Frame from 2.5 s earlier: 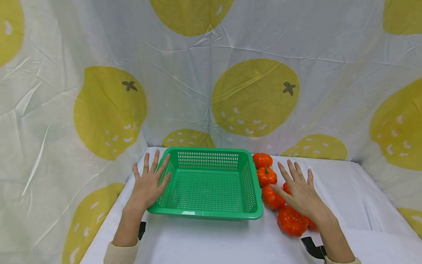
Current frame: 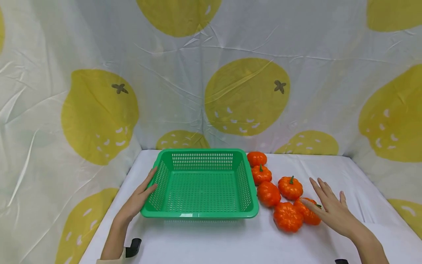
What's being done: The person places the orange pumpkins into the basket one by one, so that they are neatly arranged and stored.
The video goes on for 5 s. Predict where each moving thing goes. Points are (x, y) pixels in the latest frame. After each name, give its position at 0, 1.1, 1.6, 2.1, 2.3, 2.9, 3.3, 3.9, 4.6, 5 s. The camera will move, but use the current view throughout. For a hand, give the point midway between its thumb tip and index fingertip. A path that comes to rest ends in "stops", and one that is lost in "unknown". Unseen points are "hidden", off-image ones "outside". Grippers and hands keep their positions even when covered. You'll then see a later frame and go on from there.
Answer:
small orange pumpkin: (308, 210) (311, 204) (296, 179) (264, 163) (254, 162) (213, 157) (199, 158) (183, 171) (181, 176) (181, 176)
right hand: (312, 190) (319, 203) (305, 178) (273, 161) (261, 158) (220, 152) (204, 155) (187, 168) (186, 174) (186, 174)

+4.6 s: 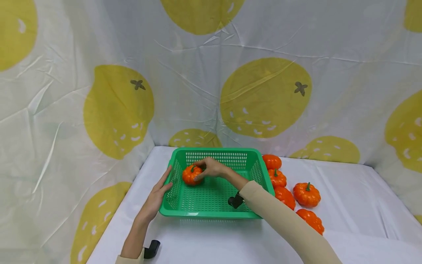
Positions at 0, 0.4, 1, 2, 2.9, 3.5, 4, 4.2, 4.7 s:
small orange pumpkin: (307, 195) (307, 195) (307, 195) (307, 195) (307, 195) (308, 195) (310, 196) (316, 200) (317, 187)
right hand: (197, 173) (197, 173) (196, 171) (247, 153) (317, 183) (313, 193) (315, 195) (320, 198) (320, 185)

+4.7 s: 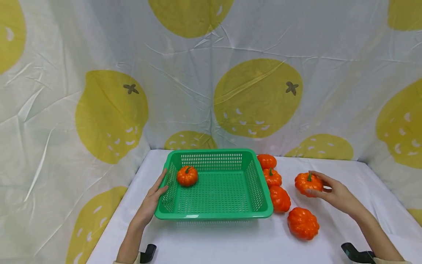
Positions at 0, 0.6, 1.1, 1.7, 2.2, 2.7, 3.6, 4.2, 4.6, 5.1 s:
small orange pumpkin: (309, 184) (271, 159) (242, 153) (214, 154) (208, 162) (208, 170) (209, 176) stops
right hand: (314, 182) (278, 156) (246, 150) (219, 151) (211, 159) (210, 167) (211, 174) (212, 174) (211, 173) (210, 171)

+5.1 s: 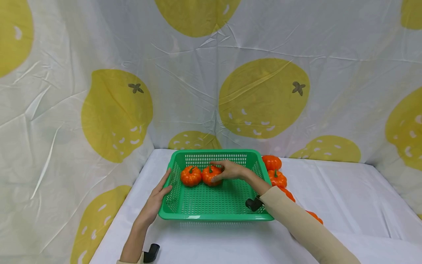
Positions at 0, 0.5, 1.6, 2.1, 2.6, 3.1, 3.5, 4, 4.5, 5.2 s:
small orange pumpkin: (316, 218) (316, 218) (316, 218) (316, 218) (308, 227) (309, 226) (310, 221) (310, 207) (303, 194) (297, 180)
right hand: (214, 172) (221, 157) (302, 182) (316, 212) (312, 225) (312, 226) (315, 219) (316, 206) (309, 192) (305, 179)

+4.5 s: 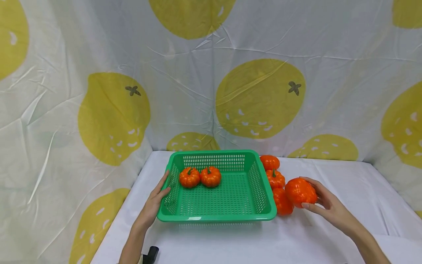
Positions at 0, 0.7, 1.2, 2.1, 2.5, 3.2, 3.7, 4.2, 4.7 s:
small orange pumpkin: (301, 193) (294, 179) (288, 176) (286, 176) (284, 179) (283, 180) (280, 176) (269, 167) (244, 157)
right hand: (307, 191) (302, 178) (299, 175) (295, 172) (293, 174) (289, 175) (283, 174) (271, 166) (249, 155)

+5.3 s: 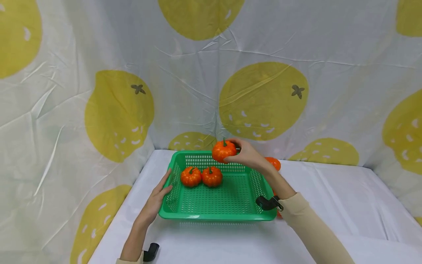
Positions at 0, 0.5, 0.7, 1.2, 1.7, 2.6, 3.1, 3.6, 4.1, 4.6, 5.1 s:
small orange pumpkin: (224, 152) (211, 150) (208, 151) (223, 158) (231, 168) (234, 178) stops
right hand: (229, 150) (216, 148) (214, 150) (228, 157) (237, 169) (236, 175) (235, 175) (244, 159) (275, 163) (281, 180) (284, 181)

